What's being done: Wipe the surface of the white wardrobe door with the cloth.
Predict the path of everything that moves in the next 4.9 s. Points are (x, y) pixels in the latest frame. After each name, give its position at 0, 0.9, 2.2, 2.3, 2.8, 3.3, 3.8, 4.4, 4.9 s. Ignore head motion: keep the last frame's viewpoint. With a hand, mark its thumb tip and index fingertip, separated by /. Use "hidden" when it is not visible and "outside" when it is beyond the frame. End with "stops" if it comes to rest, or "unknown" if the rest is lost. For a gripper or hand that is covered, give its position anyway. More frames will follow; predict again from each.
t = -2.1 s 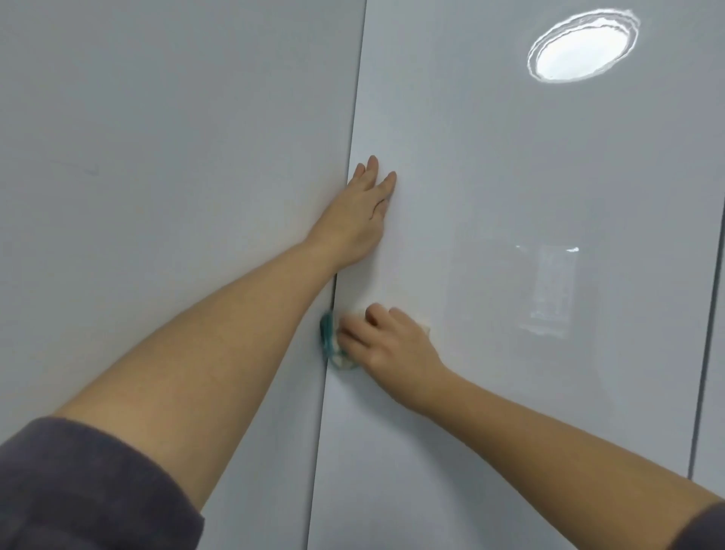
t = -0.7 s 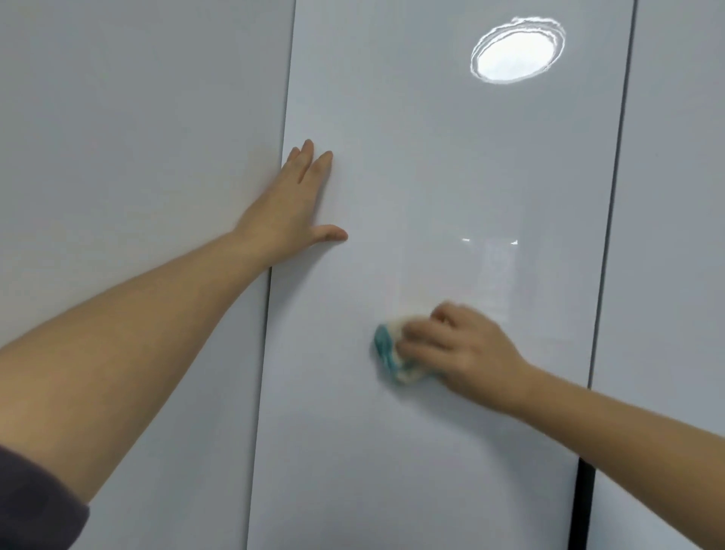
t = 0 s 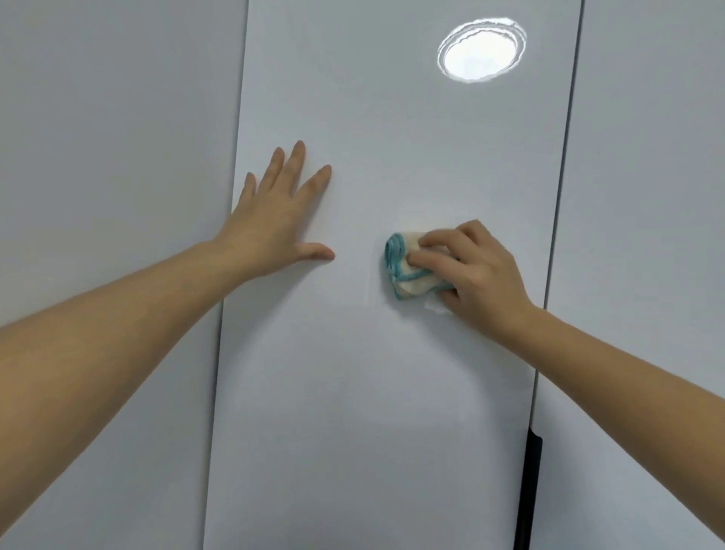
cream cloth with teal trim: (416, 265) (495, 231) (412, 276) (396, 313) (355, 370) (299, 454) (275, 325) (230, 319) (223, 487)
left hand: (333, 252)/(323, 161) (359, 273)/(361, 194) (348, 265)/(352, 195) (338, 263)/(339, 192) (308, 269)/(301, 195) (295, 264)/(300, 201) (258, 234)/(292, 202) (231, 235)/(286, 202) (261, 257)/(279, 210)
right hand: (440, 264)/(418, 255) (514, 239)/(501, 221) (430, 291)/(416, 261) (416, 320)/(397, 300) (376, 356)/(354, 353) (310, 451)/(299, 448) (306, 323)/(285, 313) (273, 293)/(250, 301) (244, 490)/(234, 491)

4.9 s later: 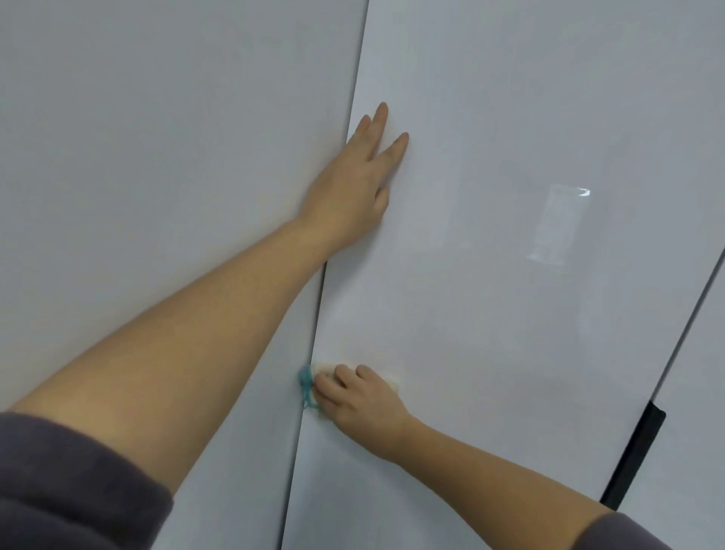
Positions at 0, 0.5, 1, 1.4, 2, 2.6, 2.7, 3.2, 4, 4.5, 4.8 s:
cream cloth with teal trim: (322, 386) (437, 306) (429, 383) (481, 357) (576, 358) (529, 430) (542, 381) (528, 382) (385, 337) (335, 343) (328, 426)
left hand: (375, 181)/(399, 131) (381, 290)/(377, 226) (383, 317)/(388, 249) (385, 317)/(389, 252) (417, 336)/(423, 273) (414, 337)/(417, 281) (403, 339)/(405, 284) (372, 355)/(368, 313) (309, 385)/(308, 356) (305, 387)/(310, 358) (296, 407)/(300, 376)
right hand: (340, 392)/(330, 391) (466, 307)/(437, 293) (446, 375)/(426, 373) (508, 356)/(479, 342) (608, 353)/(582, 337) (564, 420)/(537, 411) (569, 381)/(548, 360) (553, 402)/(531, 371) (408, 355)/(390, 326) (355, 350)/(329, 334) (349, 431)/(324, 429)

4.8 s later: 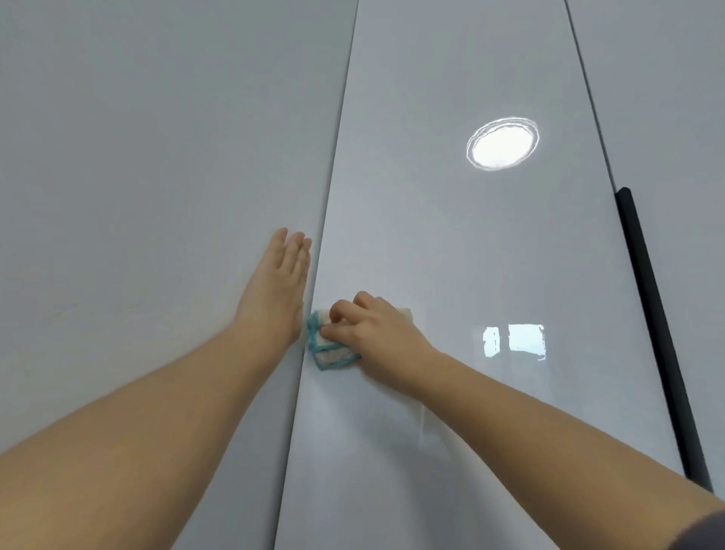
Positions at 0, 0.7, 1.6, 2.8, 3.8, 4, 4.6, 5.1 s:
cream cloth with teal trim: (338, 339) (421, 400) (515, 328) (568, 263) (599, 549) (591, 549) (470, 297) (448, 456)
left hand: (304, 295)/(311, 242) (306, 310)/(316, 259) (377, 351)/(380, 306) (506, 279)/(530, 265) (543, 524)/(556, 518) (533, 520)/(549, 521) (416, 312)/(431, 305) (404, 444)/(419, 429)
right hand: (362, 348)/(333, 340) (443, 379)/(411, 386) (546, 336)/(507, 307) (592, 272)/(579, 250) outside/(623, 528) (655, 542)/(617, 519) (508, 299)/(482, 283) (485, 458)/(470, 439)

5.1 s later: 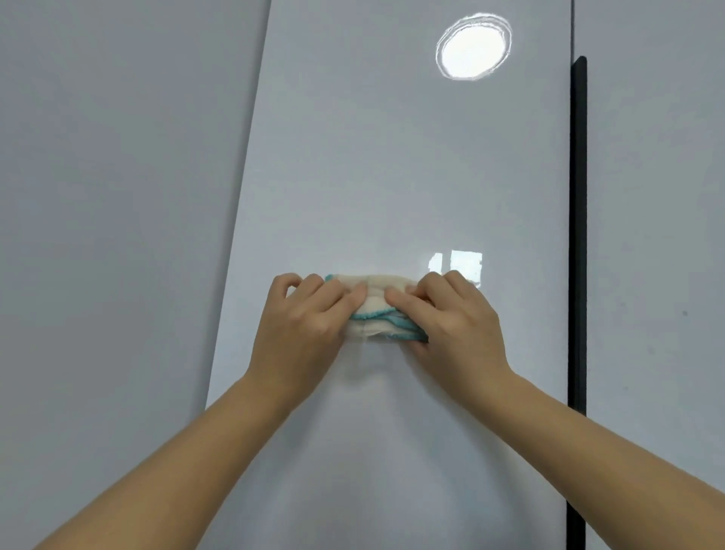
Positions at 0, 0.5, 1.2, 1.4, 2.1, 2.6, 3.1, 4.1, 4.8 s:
cream cloth with teal trim: (376, 307) (346, 271) (306, 127) (289, 162) (238, 446) outside (326, 397) (363, 543) outside
left hand: (336, 299)/(352, 286) (314, 267)/(325, 254) (262, 119)/(275, 120) (242, 156)/(253, 161) (182, 464)/(204, 422) outside (269, 412)/(278, 397) outside/(321, 541) outside
right hand: (409, 307)/(398, 293) (392, 266)/(368, 261) (336, 125)/(324, 116) (315, 165)/(304, 154) (288, 438)/(265, 434) outside (371, 391)/(352, 380) (400, 540)/(392, 523) outside

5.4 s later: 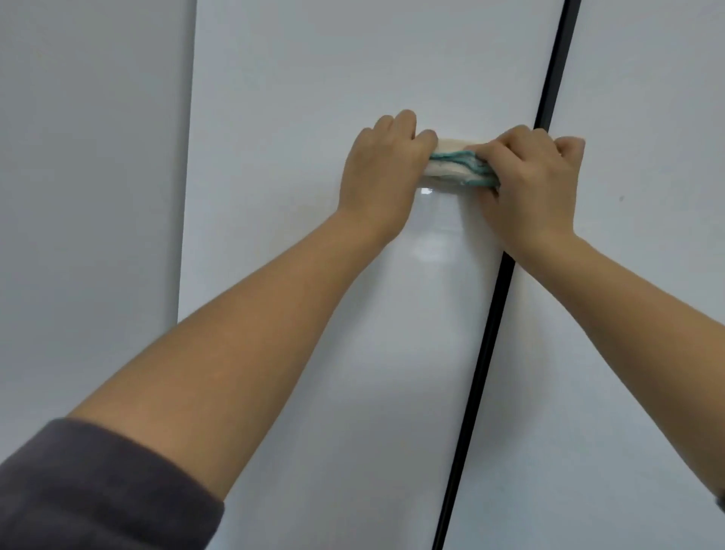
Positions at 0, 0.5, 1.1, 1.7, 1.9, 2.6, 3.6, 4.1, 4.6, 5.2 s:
cream cloth with teal trim: (455, 164) (456, 182) (421, 375) (383, 518) (376, 539) (331, 306) (251, 291) (212, 442) (217, 319) (197, 494)
left hand: (383, 182)/(404, 169) (398, 179)/(413, 173) (382, 352)/(392, 357) (353, 497)/(358, 505) (344, 516)/(349, 529) (292, 309)/(302, 296) (204, 291)/(215, 284) (172, 452)/(187, 441) (169, 331)/(189, 304) (158, 522)/(173, 479)
right hand: (499, 169)/(480, 153) (479, 188)/(476, 169) (442, 370)/(444, 364) (406, 523)/(403, 504) (401, 543)/(396, 521) (360, 309)/(350, 296) (290, 294)/(282, 286) (244, 432)/(237, 432) (253, 324)/(239, 308) (226, 483)/(217, 476)

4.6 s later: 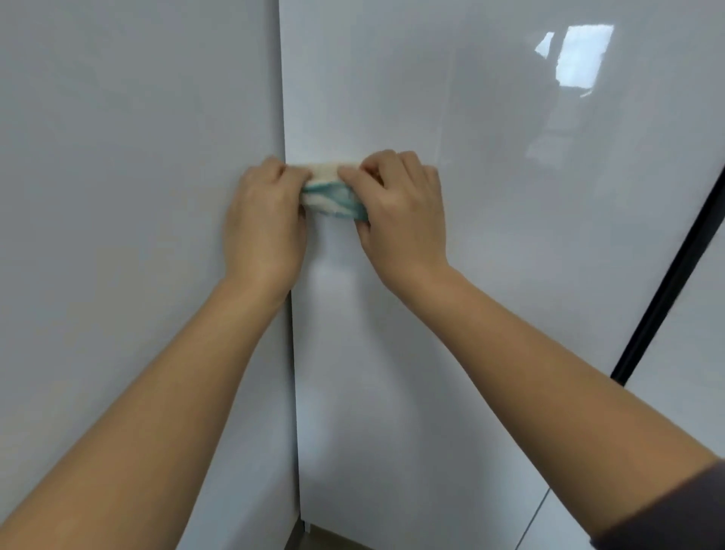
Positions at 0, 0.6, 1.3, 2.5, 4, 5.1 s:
cream cloth with teal trim: (328, 191) (320, 371) (319, 371) (335, 421) (326, 464) (319, 539)
left hand: (281, 205)/(297, 175) (289, 391)/(297, 357) (282, 397)/(296, 359) (295, 437)/(303, 402) (312, 457)/(312, 458) (311, 531)/(304, 544)
right hand: (369, 194)/(353, 175) (346, 364)/(337, 358) (351, 366)/(337, 360) (359, 458)/(352, 432) (343, 464)/(333, 476) (337, 542)/(328, 547)

